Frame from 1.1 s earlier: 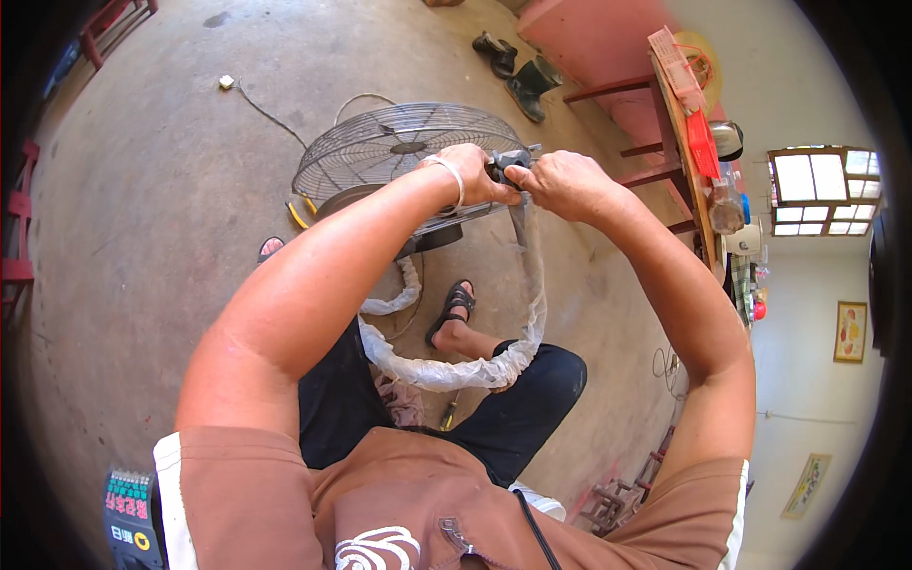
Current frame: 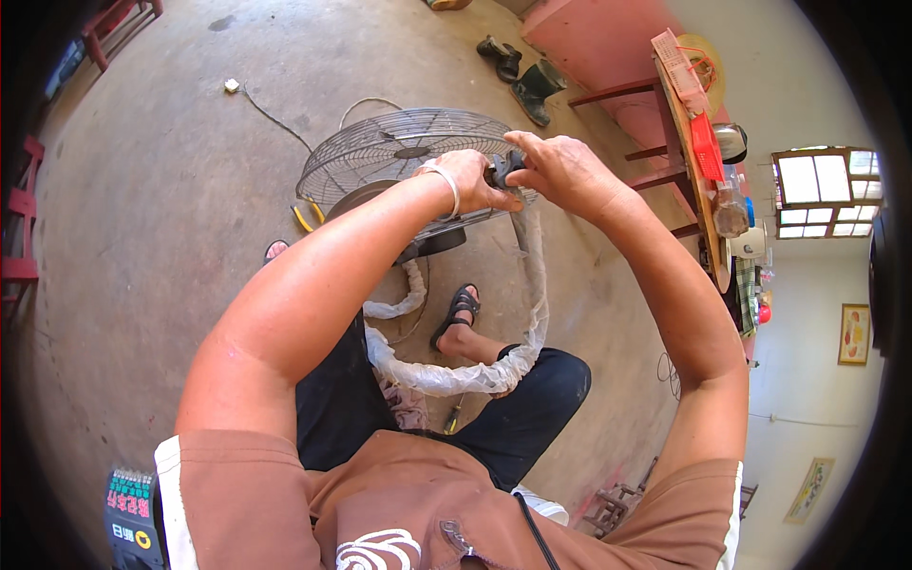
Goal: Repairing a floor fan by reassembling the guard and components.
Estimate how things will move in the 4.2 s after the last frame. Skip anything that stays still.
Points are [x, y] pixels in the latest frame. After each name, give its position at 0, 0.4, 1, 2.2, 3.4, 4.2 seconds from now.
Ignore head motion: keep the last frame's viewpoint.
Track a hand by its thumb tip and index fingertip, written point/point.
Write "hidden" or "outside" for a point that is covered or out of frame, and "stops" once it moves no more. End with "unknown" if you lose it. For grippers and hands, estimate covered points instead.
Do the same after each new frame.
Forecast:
floor fan with wire guard and plastic-wrapped stand: [409, 172] [408, 173] [406, 173] [422, 164] [420, 163] [466, 230]
black three-lobed screw knob: [506, 168] [506, 173] [495, 176] [512, 181] [526, 168] [531, 285]
left hand: [514, 212]/[479, 187] [515, 209]/[479, 189] [513, 213]/[479, 191] [506, 212]/[472, 195] [503, 209]/[472, 194] [511, 284]/[495, 267]
right hand: [512, 179]/[510, 144] [520, 185]/[508, 145] [521, 175]/[509, 139] [532, 195]/[534, 180] [544, 184]/[533, 174] [541, 296]/[531, 293]

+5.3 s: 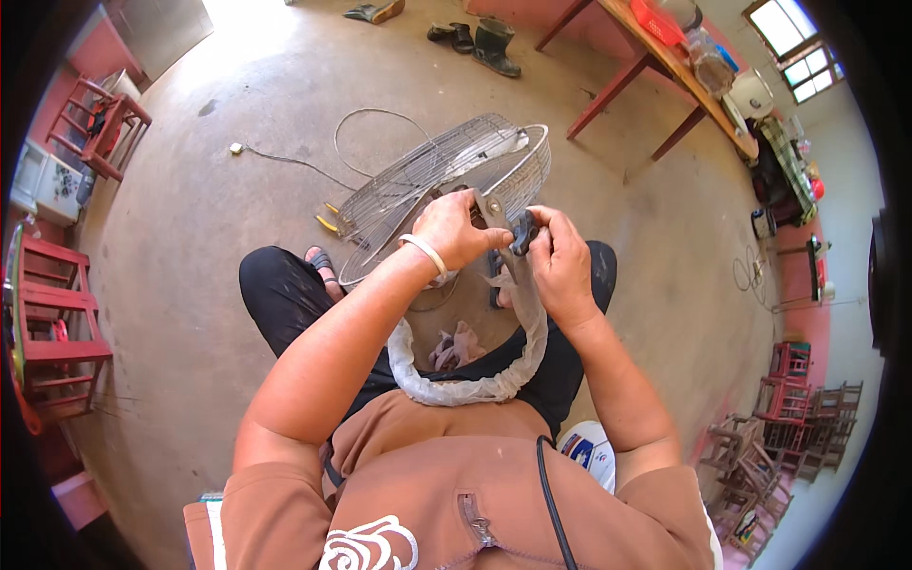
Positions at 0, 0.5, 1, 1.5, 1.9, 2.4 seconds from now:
floor fan with wire guard and plastic-wrapped stand: [435, 188] [432, 191] [429, 195] [435, 190] [445, 186] [423, 207]
black three-lobed screw knob: [523, 231] [515, 253] [526, 233] [521, 225] [534, 227] [544, 223]
left hand: [508, 240]/[484, 220] [509, 234]/[481, 215] [510, 234]/[482, 217] [510, 235]/[489, 221] [515, 239]/[492, 220] [531, 235]/[504, 210]
right hand: [542, 232]/[537, 209] [519, 267]/[519, 220] [534, 241]/[545, 213] [535, 240]/[519, 197] [537, 242]/[532, 203] [546, 234]/[540, 199]

